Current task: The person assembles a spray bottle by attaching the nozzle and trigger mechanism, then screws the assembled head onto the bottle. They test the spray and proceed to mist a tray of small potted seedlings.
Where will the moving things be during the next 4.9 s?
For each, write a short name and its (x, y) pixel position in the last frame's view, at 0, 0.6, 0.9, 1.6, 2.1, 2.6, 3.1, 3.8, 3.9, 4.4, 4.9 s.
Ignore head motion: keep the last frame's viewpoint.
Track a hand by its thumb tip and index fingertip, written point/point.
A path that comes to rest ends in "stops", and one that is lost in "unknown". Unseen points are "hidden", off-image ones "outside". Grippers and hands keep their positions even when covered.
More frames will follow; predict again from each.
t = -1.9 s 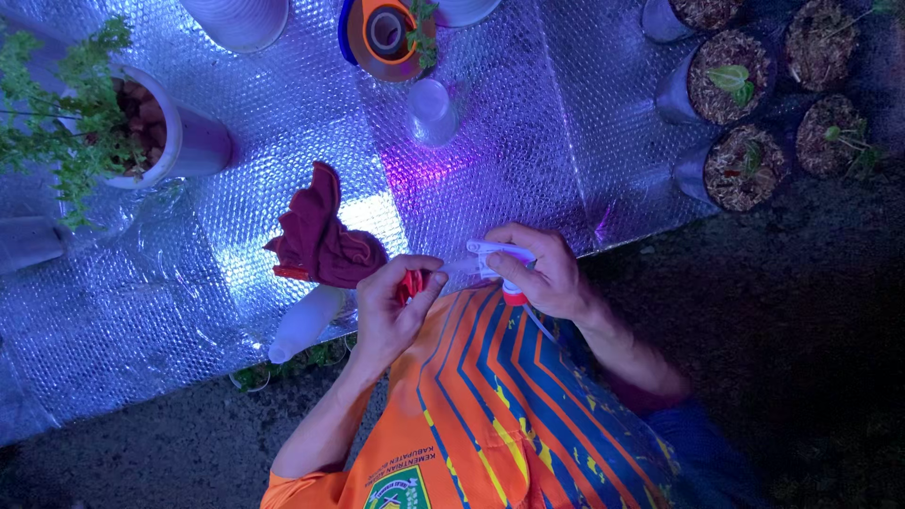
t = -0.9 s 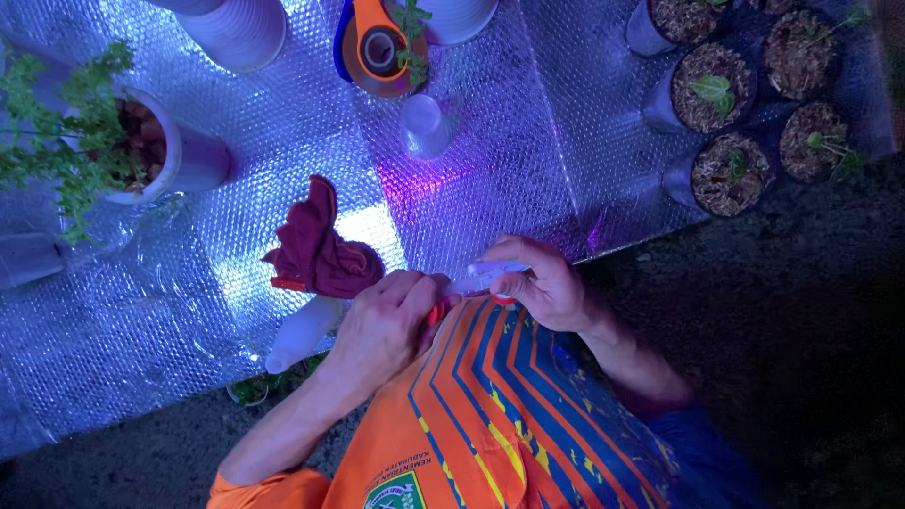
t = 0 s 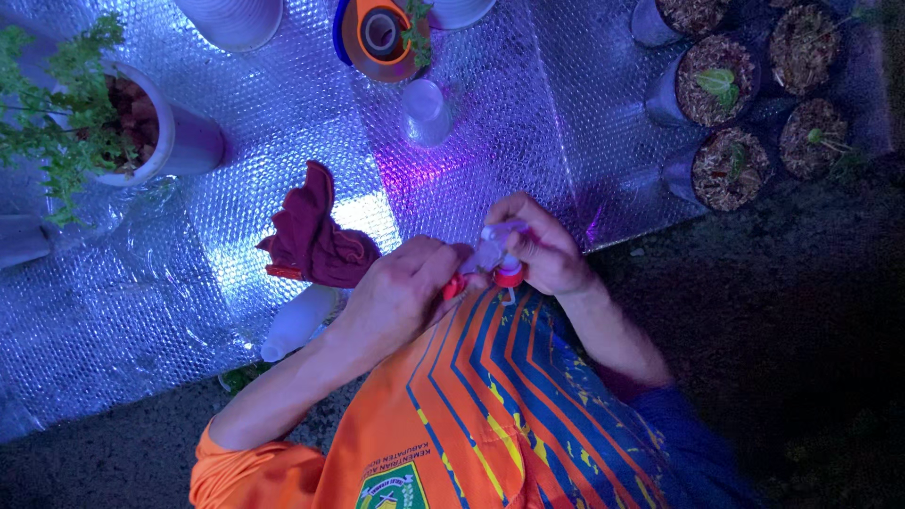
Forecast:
white sprayer head with red collar and tube: (493, 247) (470, 197) (455, 222) (434, 237) (441, 235) (446, 246) (445, 192) (467, 210) (466, 210) (472, 228) (462, 227)
red spray trigger: (452, 287) (429, 210) (411, 230) (386, 250) (397, 243) (405, 259) (406, 218) (421, 210) (420, 207) (427, 203) (436, 188)
left hand: (472, 292)/(457, 265) (459, 215)/(451, 194) (445, 231)/(449, 206) (428, 247)/(432, 235) (437, 240)/(441, 236) (449, 260)/(445, 249) (429, 199)/(439, 180) (421, 223)/(418, 187) (420, 217)/(415, 187) (426, 212)/(425, 194) (420, 211)/(433, 196)
right hand: (515, 237)/(493, 223) (534, 152)/(500, 154) (502, 228)/(499, 223) (463, 251)/(484, 251) (471, 251)/(484, 249) (471, 267)/(488, 260) (443, 231)/(446, 195) (478, 220)/(476, 215) (478, 222)/(476, 215) (488, 225)/(471, 231) (477, 228)/(469, 236)

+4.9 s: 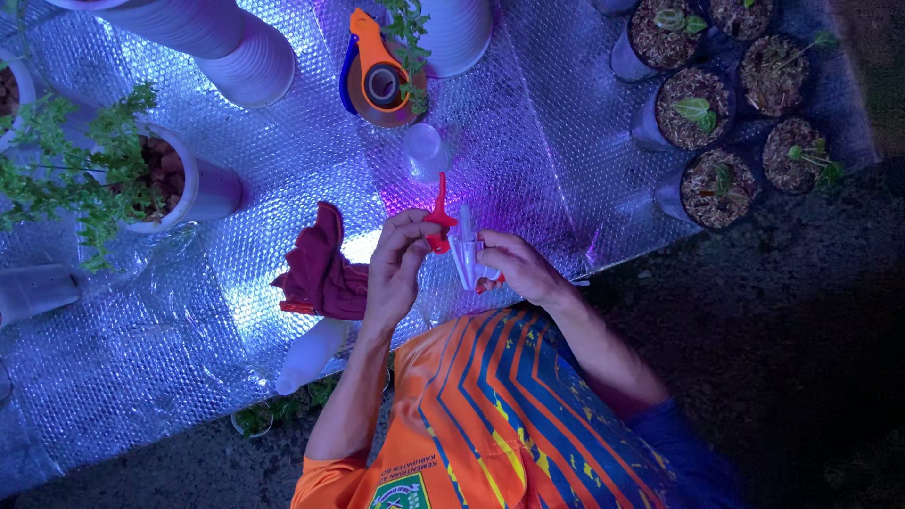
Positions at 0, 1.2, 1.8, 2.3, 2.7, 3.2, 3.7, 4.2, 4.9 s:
white sprayer head with red collar and tube: (467, 256) (474, 270) (483, 269) (504, 261) (502, 242) (500, 248) (496, 260) (497, 264) (499, 251)
red spray trigger: (440, 221) (454, 235) (460, 239) (464, 246) (464, 238) (461, 239) (459, 246) (460, 246) (461, 237)
left hand: (425, 243)/(437, 228) (432, 235)/(444, 224) (432, 242)/(450, 222) (458, 255)/(463, 232) (459, 253)/(459, 227) (458, 253)/(458, 221) (455, 254)/(456, 226) (449, 253)/(454, 228) (457, 243)/(455, 218)
right hand: (480, 257)/(473, 264) (487, 265)/(488, 277) (496, 263)/(477, 262) (511, 231)/(472, 270) (508, 237)/(494, 230) (494, 250)/(491, 237) (486, 256)/(487, 244) (486, 260)/(485, 248) (490, 238)/(485, 230)

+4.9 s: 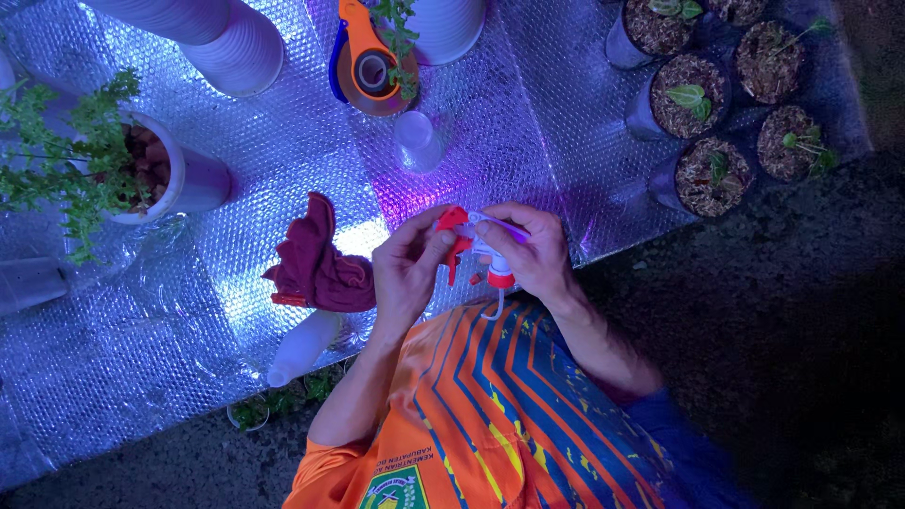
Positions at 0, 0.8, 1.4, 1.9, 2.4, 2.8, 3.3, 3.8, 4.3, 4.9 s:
white sprayer head with red collar and tube: (492, 242) (495, 241) (491, 254) (482, 260) (481, 268) (481, 276) (479, 289) (477, 311) (472, 305) (469, 297)
red spray trigger: (454, 228) (455, 236) (459, 248) (456, 243) (456, 250) (455, 260) (449, 281) (450, 300) (449, 289) (455, 280)
left hand: (449, 234)/(447, 208) (450, 249)/(448, 222) (456, 260)/(456, 236) (446, 245)/(451, 229) (453, 260)/(455, 241) (452, 266)/(457, 252) (458, 285)/(456, 274) (444, 305)/(445, 290) (437, 288)/(448, 283) (446, 275)/(454, 274)
right hand: (482, 229)/(477, 221) (481, 235)/(480, 226) (480, 253)/(483, 238) (478, 248)/(479, 231) (478, 252)/(476, 242) (477, 261)/(475, 248) (485, 290)/(473, 272) (478, 305)/(467, 287) (479, 302)/(474, 285) (479, 288)/(477, 276)

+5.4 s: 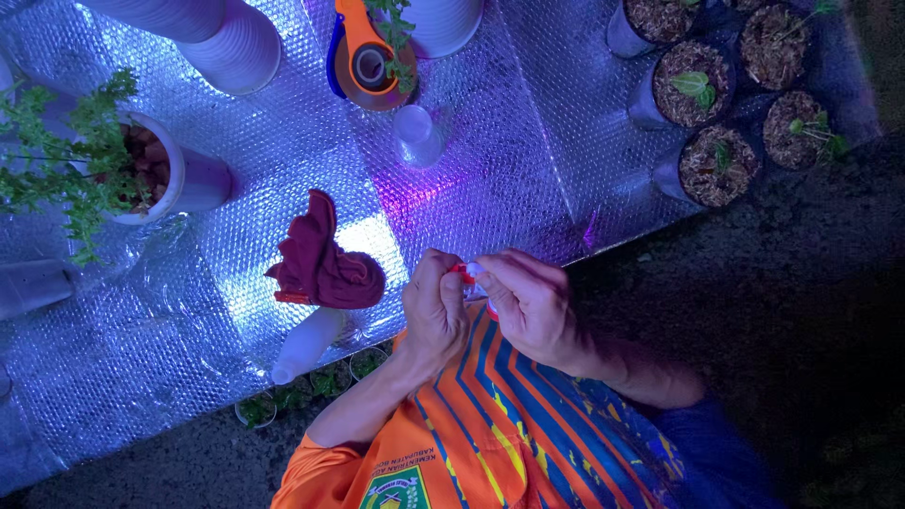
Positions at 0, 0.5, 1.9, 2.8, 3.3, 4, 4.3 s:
white sprayer head with red collar and tube: (477, 281) (478, 288) (488, 323) (493, 302) (472, 319) (470, 325) (478, 315)
red spray trigger: (461, 273) (462, 281) hidden (456, 302) (449, 312) (452, 322) (458, 312)
left hand: (452, 269)/(459, 269) (455, 280)/(459, 279) (481, 312)/(473, 307) (454, 312)/(452, 284) (446, 319)/(458, 307) (458, 329)/(460, 319) (470, 319)/(465, 307)
right hand: (481, 274)/(480, 259) (483, 283)/(477, 270) (493, 326)/(494, 294) (497, 307)/(496, 269) (485, 335)/(474, 302) (475, 339)/(479, 320) (478, 334)/(484, 311)

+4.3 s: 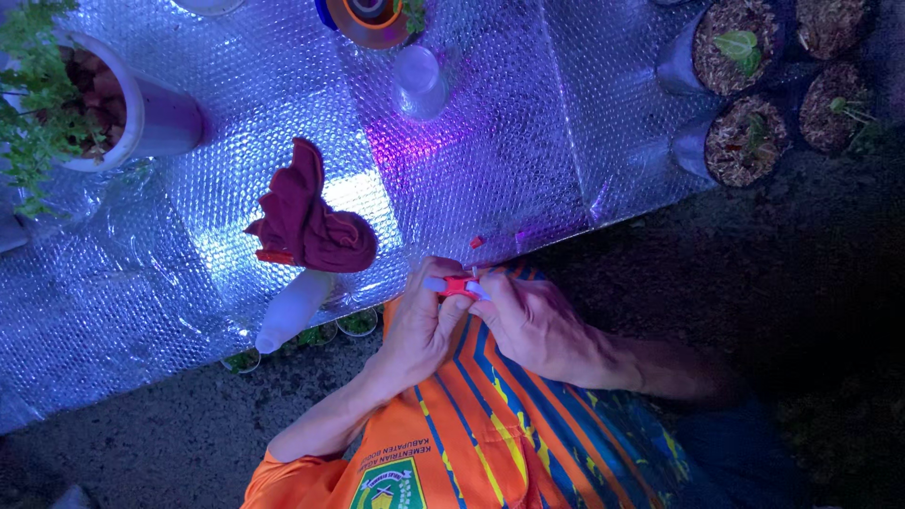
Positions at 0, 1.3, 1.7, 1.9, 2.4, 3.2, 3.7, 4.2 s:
white sprayer head with red collar and tube: (478, 290) (468, 308) (472, 288) (473, 281) (474, 218) (449, 196) (484, 193) (532, 174)
red spray trigger: (457, 286) (456, 311) (453, 295) (453, 284) (435, 211) (419, 181) (452, 171) (506, 149)
left hand: (470, 295)/(464, 281) (466, 324)/(466, 298) (453, 311)/(449, 295) (457, 303)/(452, 279) (442, 222)/(440, 196) (410, 201)/(414, 177) (440, 214)/(436, 191) (462, 195)/(459, 180)
right hand: (476, 309)/(484, 287) (492, 324)/(481, 305) (480, 291)/(475, 270) (479, 283)/(473, 263) (460, 225)/(461, 201) (443, 191)/(441, 183) (452, 191)/(450, 158) (509, 140)/(487, 157)

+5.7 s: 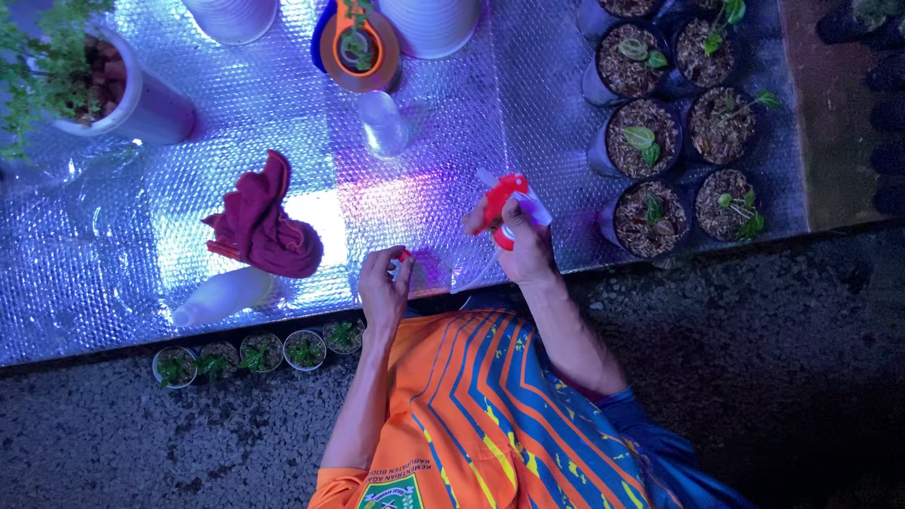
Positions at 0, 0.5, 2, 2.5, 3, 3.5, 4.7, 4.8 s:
white sprayer head with red collar and tube: (525, 213) (470, 220) (395, 221) (437, 209) (401, 230) (361, 240) (274, 247) (247, 246)
red spray trigger: (501, 195) (464, 198) (383, 198) (429, 180) (387, 201) (345, 215) (249, 219) (220, 221)
small red nozzle cap: (404, 256) (365, 224) (307, 214) (286, 221) (243, 278) (288, 265) hidden hidden
left hand: (410, 258)/(402, 248) (369, 231)/(361, 218) (304, 223)/(303, 206) (268, 222)/(277, 213) (229, 278)/(235, 270) (281, 276)/(278, 255) (253, 323)/(231, 286) (287, 325)/(241, 281)
right hand: (515, 206)/(496, 194) (483, 195)/(447, 211) (435, 205)/(374, 204) (458, 191)/(431, 156) (410, 206)/(374, 202) (365, 214)/(336, 207) (249, 245)/(254, 218) (216, 247)/(224, 220)

